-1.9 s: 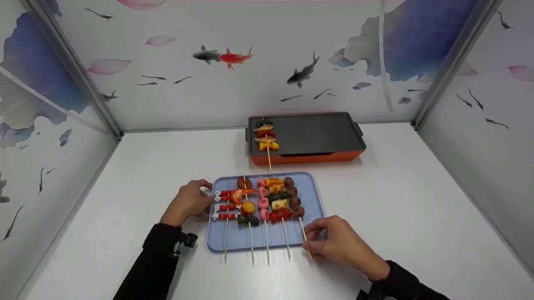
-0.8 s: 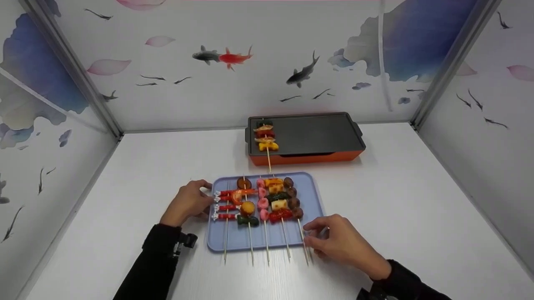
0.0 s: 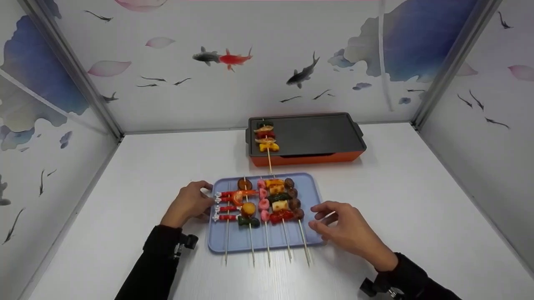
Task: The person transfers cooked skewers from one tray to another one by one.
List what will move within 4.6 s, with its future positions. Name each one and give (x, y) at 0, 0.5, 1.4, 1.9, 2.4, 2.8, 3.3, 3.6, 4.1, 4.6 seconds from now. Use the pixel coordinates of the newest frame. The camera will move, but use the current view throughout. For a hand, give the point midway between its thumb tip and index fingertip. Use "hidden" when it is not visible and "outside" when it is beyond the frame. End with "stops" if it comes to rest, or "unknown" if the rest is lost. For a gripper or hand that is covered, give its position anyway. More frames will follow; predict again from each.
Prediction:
right hand: (313, 220) (314, 200) (296, 174) (288, 165) (283, 161) (278, 160) (274, 160) stops

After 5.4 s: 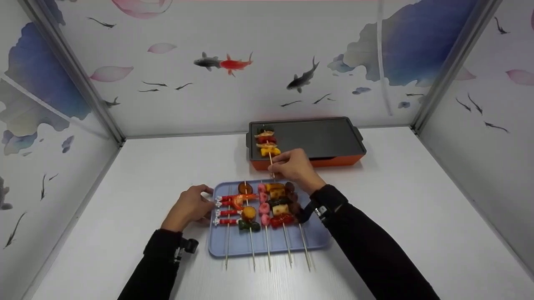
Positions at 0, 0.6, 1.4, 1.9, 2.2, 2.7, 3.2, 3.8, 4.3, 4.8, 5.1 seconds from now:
skewer with green, red and yellow vegetables: (268, 146) (269, 146) (275, 146) (279, 148) (281, 150) (285, 156) (287, 160) (295, 169) (299, 175) (305, 181) (306, 185)
right hand: (275, 166) (277, 166) (283, 168) (287, 172) (290, 175) (295, 182) (298, 188) (306, 199) (311, 206) (317, 213) (318, 217)

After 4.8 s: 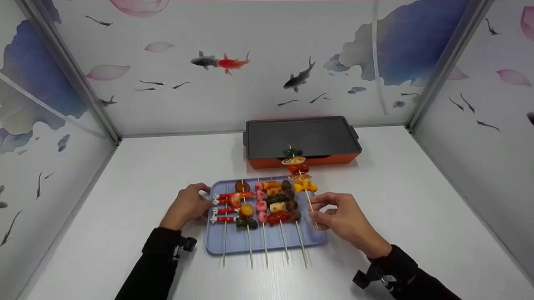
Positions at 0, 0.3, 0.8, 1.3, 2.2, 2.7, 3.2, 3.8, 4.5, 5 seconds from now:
skewer with green, red and yellow vegetables: (301, 178) (302, 183) (303, 190) (304, 193) (306, 200) (306, 203) stops
right hand: (313, 210) (314, 214) (315, 220) (317, 224) (318, 230) stops

